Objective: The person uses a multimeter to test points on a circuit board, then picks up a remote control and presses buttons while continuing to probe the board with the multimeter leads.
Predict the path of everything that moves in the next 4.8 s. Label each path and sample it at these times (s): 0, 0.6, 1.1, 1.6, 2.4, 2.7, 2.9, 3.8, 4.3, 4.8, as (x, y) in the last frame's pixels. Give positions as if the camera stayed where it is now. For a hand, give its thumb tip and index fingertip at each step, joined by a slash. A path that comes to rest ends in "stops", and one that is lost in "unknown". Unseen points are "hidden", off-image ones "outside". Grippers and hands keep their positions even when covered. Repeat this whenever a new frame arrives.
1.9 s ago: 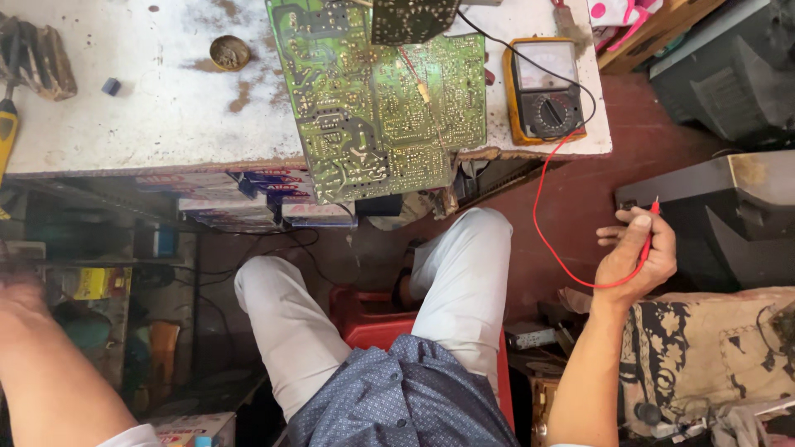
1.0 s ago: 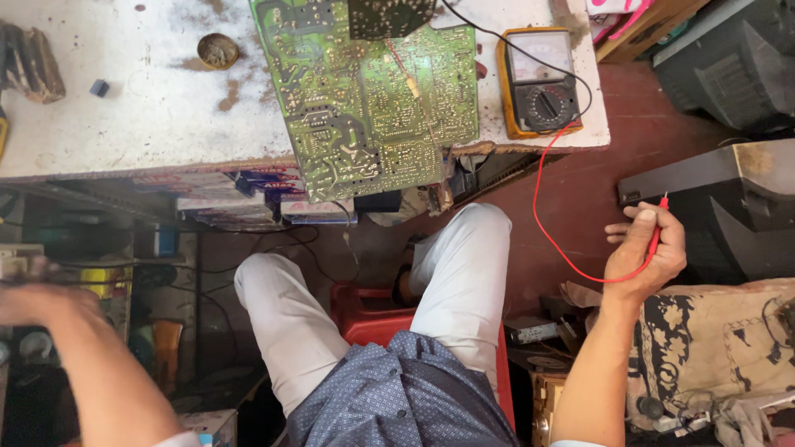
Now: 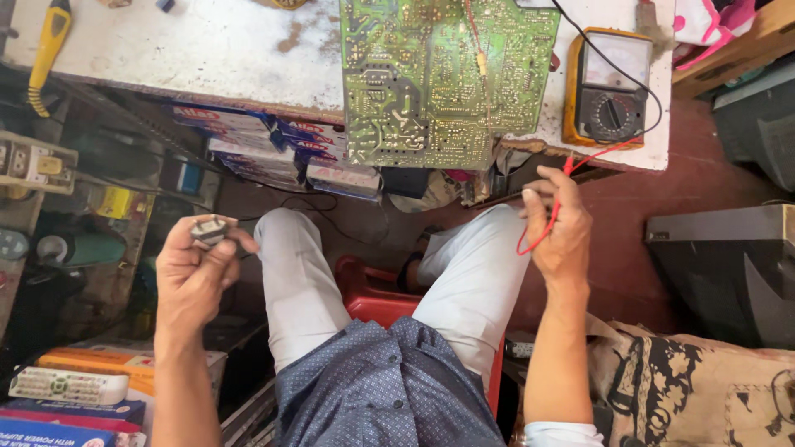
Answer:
red multimeter probe: (563, 184) (647, 253) (645, 267) hidden hidden hidden hidden hidden hidden hidden
power plug with black cord: (211, 231) (468, 393) hidden hidden hidden hidden hidden hidden hidden hidden
left hand: (234, 240)/(232, 224) (444, 419)/(454, 393) (537, 407)/(529, 384) (359, 135)/(364, 161) (427, 25)/outside (427, 10)/outside (421, 3)/outside outside outside outside
right hand: (528, 191)/(542, 168) (609, 258)/(628, 239) (613, 285)/(627, 259) (556, 156)/(563, 142) (552, 27)/(562, 8) (559, 0)/outside outside outside stops

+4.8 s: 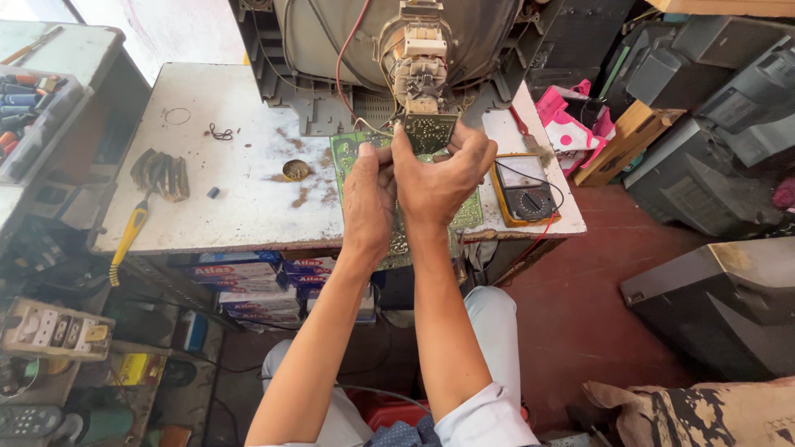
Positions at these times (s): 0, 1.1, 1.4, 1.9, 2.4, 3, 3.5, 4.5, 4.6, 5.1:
small square CRT neck circuit board: (429, 133) (430, 133) (429, 134) (429, 135) (431, 136) (450, 157) (455, 179) (463, 180) stops
left hand: (361, 151)/(401, 148) (368, 223)/(363, 198) (381, 200)/(388, 174) (375, 173)/(400, 151) (376, 174)/(402, 157) (414, 186)/(422, 176) (431, 179)/(437, 190) (443, 167)/(445, 191) stops
right hand: (402, 129)/(451, 125) (401, 133)/(451, 125) (400, 133)/(452, 126) (400, 137)/(450, 127) (399, 141)/(451, 132) (423, 165)/(470, 145) (436, 193)/(476, 155) (466, 207)/(485, 181) (465, 208)/(484, 182) (465, 212)/(483, 188)

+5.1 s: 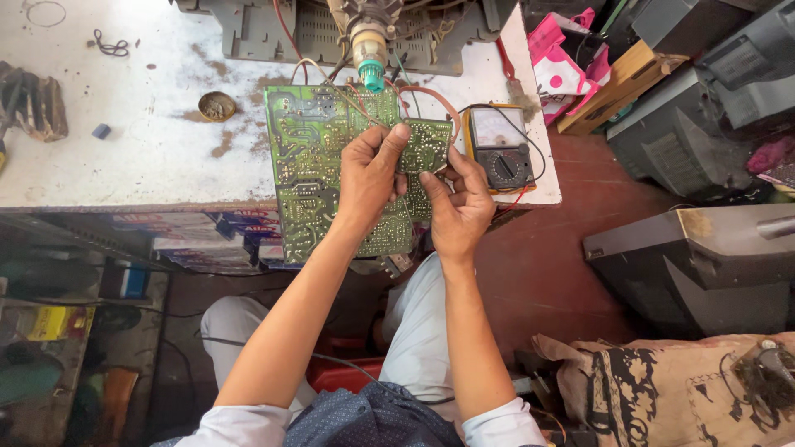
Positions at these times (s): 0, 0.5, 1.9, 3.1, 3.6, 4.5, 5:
small square CRT neck circuit board: (425, 145) (425, 146) (433, 134) stops
left hand: (402, 128)/(401, 158) (402, 128)/(403, 156) (395, 150)/(395, 146) unknown
right hand: (426, 177)/(449, 149) (426, 177)/(449, 149) (431, 169)/(456, 140) (429, 168)/(455, 139) (435, 165)/(457, 135) (459, 156)/(459, 136) (447, 150)/(456, 140)

